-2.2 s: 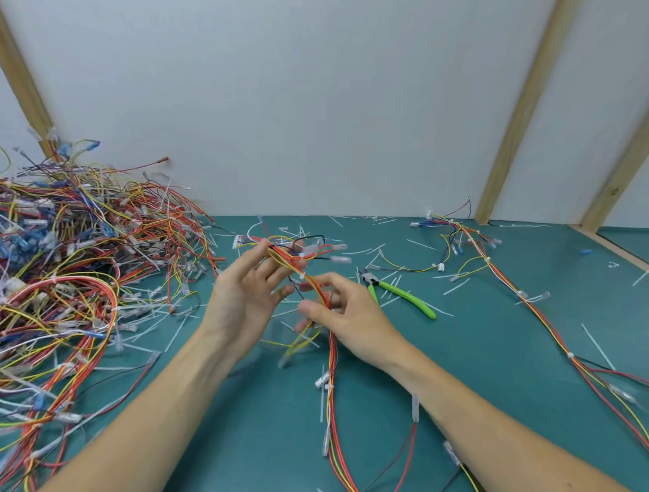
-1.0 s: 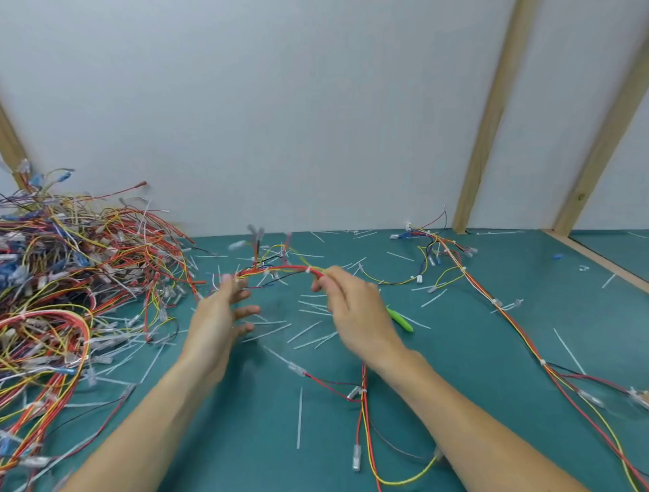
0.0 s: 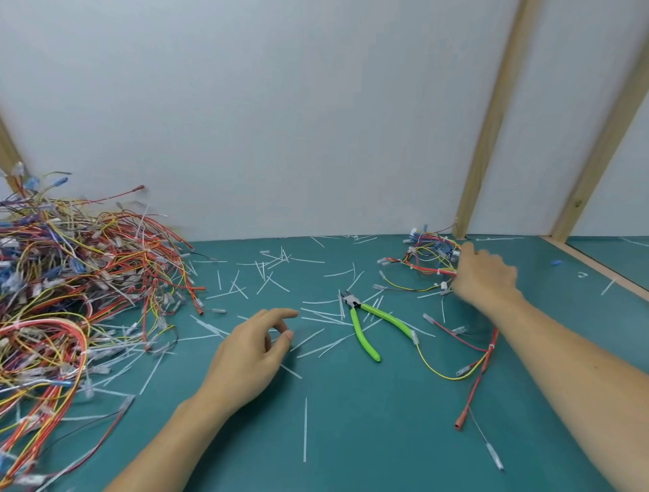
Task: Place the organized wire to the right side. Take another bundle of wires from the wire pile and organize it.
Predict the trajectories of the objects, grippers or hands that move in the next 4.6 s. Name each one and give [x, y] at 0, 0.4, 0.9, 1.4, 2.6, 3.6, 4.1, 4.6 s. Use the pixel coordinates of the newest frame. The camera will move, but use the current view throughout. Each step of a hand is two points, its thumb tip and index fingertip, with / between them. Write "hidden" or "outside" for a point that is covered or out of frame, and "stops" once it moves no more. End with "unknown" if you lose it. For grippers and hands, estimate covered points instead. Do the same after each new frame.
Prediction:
red and yellow wire harness with trimmed ties: [495, 309] [500, 305] [478, 293] stops
red and yellow wire harness with long zip tie tails: [79, 337] [79, 337] [79, 337] [79, 337] [135, 290] [234, 308] [320, 277] [420, 277]
green-handled cutting pliers: [371, 324] [371, 324] [371, 324] [314, 323] [311, 324] [306, 350] stops
left hand: [289, 332]/[299, 315] [287, 330]/[295, 325] [284, 330]/[291, 327] [278, 328]/[284, 325] [125, 269]/[88, 274] [168, 360]/[147, 364] [285, 259]/[265, 270] [243, 339]/[238, 322]
right hand: [462, 281]/[471, 257] [459, 289]/[465, 291] [342, 303]/[382, 304] [312, 323]/[333, 305] [317, 307]/[318, 303] [282, 314]/[277, 322] [351, 280]/[342, 287] [466, 255]/[449, 263]

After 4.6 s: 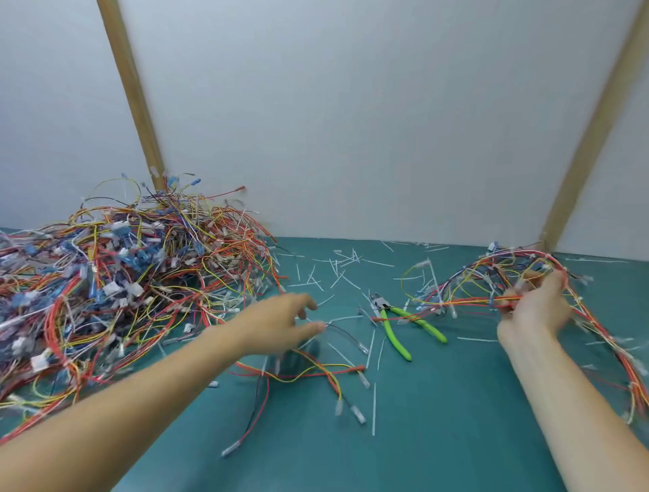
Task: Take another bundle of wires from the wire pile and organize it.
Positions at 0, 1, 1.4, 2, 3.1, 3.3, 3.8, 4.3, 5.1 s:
red and yellow wire harness with long zip tie tails: [497, 289] [484, 166] [429, 225] [420, 272] [436, 309] [436, 309] [423, 308] [424, 309] [419, 307]
left hand: [324, 322]/[318, 308] [392, 282]/[384, 257] [352, 273]/[350, 288] [336, 309]/[340, 310] [309, 296]/[315, 289] [318, 297]/[324, 296] [315, 296]/[320, 306] [307, 292]/[292, 281] [344, 320]/[347, 317]
right hand: [552, 272]/[531, 278] [509, 172]/[462, 178] [449, 237]/[439, 250] [362, 292]/[344, 257] [372, 306]/[383, 318] [375, 302]/[379, 313] [347, 324]/[352, 328] [352, 317]/[350, 320] [350, 316]/[349, 316]

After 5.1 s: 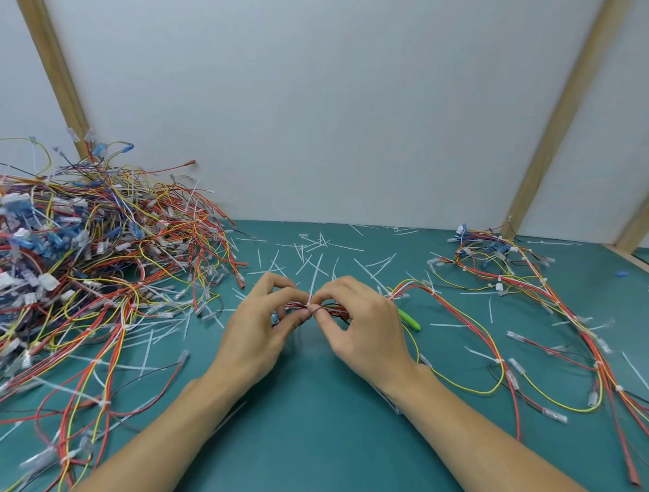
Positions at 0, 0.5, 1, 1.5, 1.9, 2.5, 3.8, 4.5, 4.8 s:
red and yellow wire harness with long zip tie tails: [393, 293] [387, 277] [387, 284] [390, 291] [394, 292] [387, 292] [361, 298] [347, 297] [349, 299]
left hand: [311, 310]/[313, 307] [296, 301]/[293, 297] [280, 293]/[283, 294] [275, 293]/[279, 287] [272, 281]/[264, 256] [317, 306]/[317, 296] [286, 301]/[295, 261] [313, 300]/[312, 264] [312, 301]/[318, 294]
right hand: [317, 305]/[317, 305] [330, 295]/[344, 284] [333, 292]/[336, 282] [327, 298]/[329, 297] [330, 296]/[333, 294] [320, 299]/[322, 296] [329, 296]/[335, 298] [319, 292]/[321, 293] [318, 296]/[320, 295]

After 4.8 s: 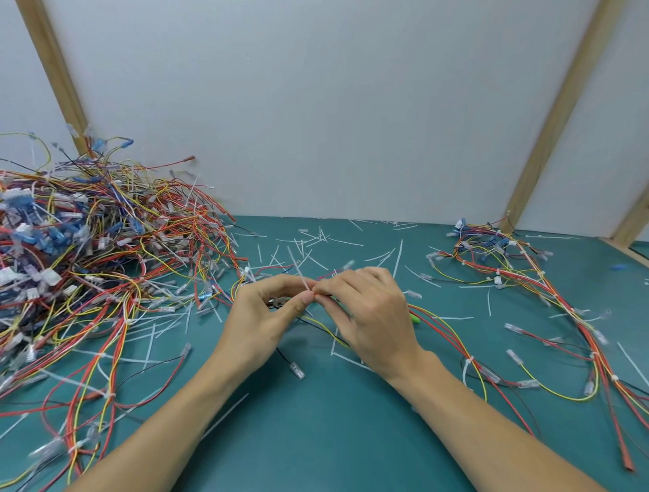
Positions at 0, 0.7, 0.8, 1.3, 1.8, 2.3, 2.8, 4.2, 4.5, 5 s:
red and yellow wire harness with long zip tie tails: [350, 292] [332, 285] [329, 280] [319, 262] [326, 249] [310, 289] [299, 292] [280, 273] [269, 271] [257, 263]
left hand: [313, 294]/[319, 287] [296, 285]/[301, 287] [292, 280]/[296, 280] [274, 268]/[278, 265] [273, 268]/[278, 264] [294, 293]/[304, 269] [309, 287]/[311, 290] [261, 273]/[269, 272] [248, 270]/[256, 269] [239, 264]/[246, 260]
right hand: [319, 289]/[321, 288] [339, 288]/[345, 298] [335, 283]/[341, 290] [349, 271]/[388, 235] [373, 259]/[361, 246] [339, 285]/[337, 284] [327, 288]/[323, 285] [349, 280]/[345, 284] [335, 282]/[333, 283] [411, 253]/[385, 256]

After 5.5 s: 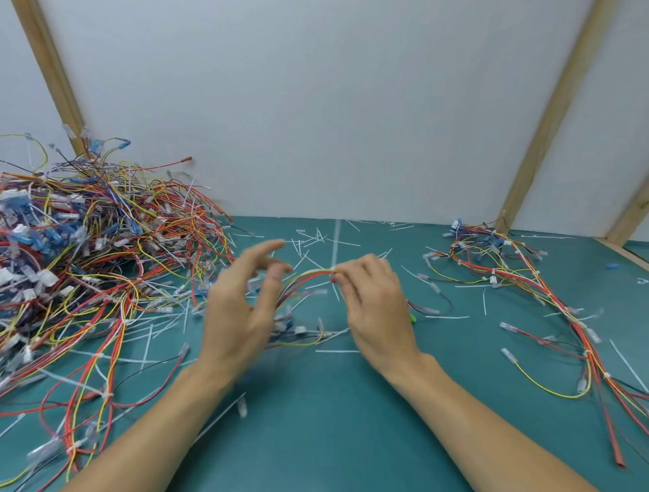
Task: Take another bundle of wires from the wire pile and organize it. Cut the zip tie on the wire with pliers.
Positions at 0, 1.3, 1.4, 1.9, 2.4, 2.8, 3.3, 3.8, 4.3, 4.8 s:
red and yellow wire harness with long zip tie tails: [294, 284] [345, 227] [349, 260] [358, 266] [363, 267] [391, 261] [395, 244] [395, 262] [394, 264] [407, 262]
green-handled cutting pliers: [411, 318] [411, 318] [411, 318] [365, 299] [423, 239] [345, 258] [359, 220] [361, 269] [363, 286] [376, 276]
left hand: [278, 263]/[280, 243] [220, 251]/[244, 249] [219, 251]/[238, 257] [240, 261]/[244, 255] [219, 253]/[244, 246] [267, 273]/[296, 263] [272, 268]/[295, 269] [306, 292]/[305, 288] [297, 290]/[306, 295] [306, 294]/[308, 295]
right hand: [339, 272]/[335, 275] [429, 234]/[440, 215] [420, 237]/[424, 214] [356, 299]/[386, 312] [422, 239]/[404, 236] [320, 282]/[335, 260] [349, 242]/[359, 216] [349, 289]/[358, 272] [344, 299]/[355, 285] [355, 292]/[366, 279]

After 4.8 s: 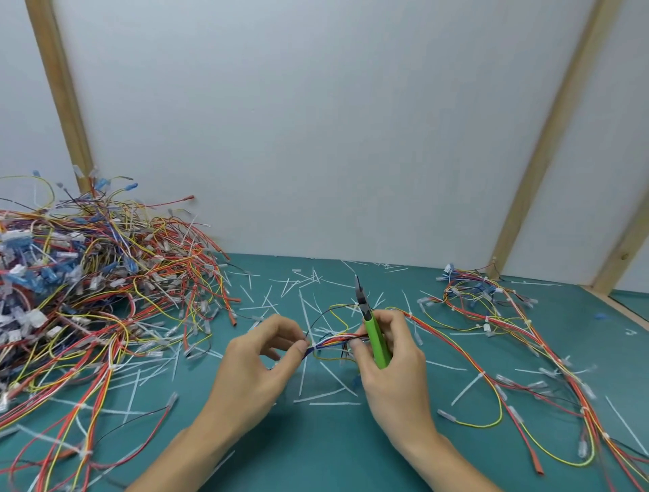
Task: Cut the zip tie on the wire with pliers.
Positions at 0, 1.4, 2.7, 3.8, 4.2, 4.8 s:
red and yellow wire harness with long zip tie tails: [404, 313] [394, 312] [390, 314] [374, 335] stops
green-handled cutting pliers: [373, 329] [356, 336] [357, 331] [337, 367] [336, 364] [343, 368]
left hand: [302, 342]/[304, 345] [307, 335]/[302, 336] [299, 329]/[307, 339] [285, 319]/[279, 336] [287, 321]/[281, 337] [292, 327]/[286, 334]
right hand: [351, 341]/[363, 329] [340, 342]/[339, 321] [329, 335]/[335, 335] [337, 355]/[321, 362] [333, 358]/[319, 361] [343, 356]/[331, 367]

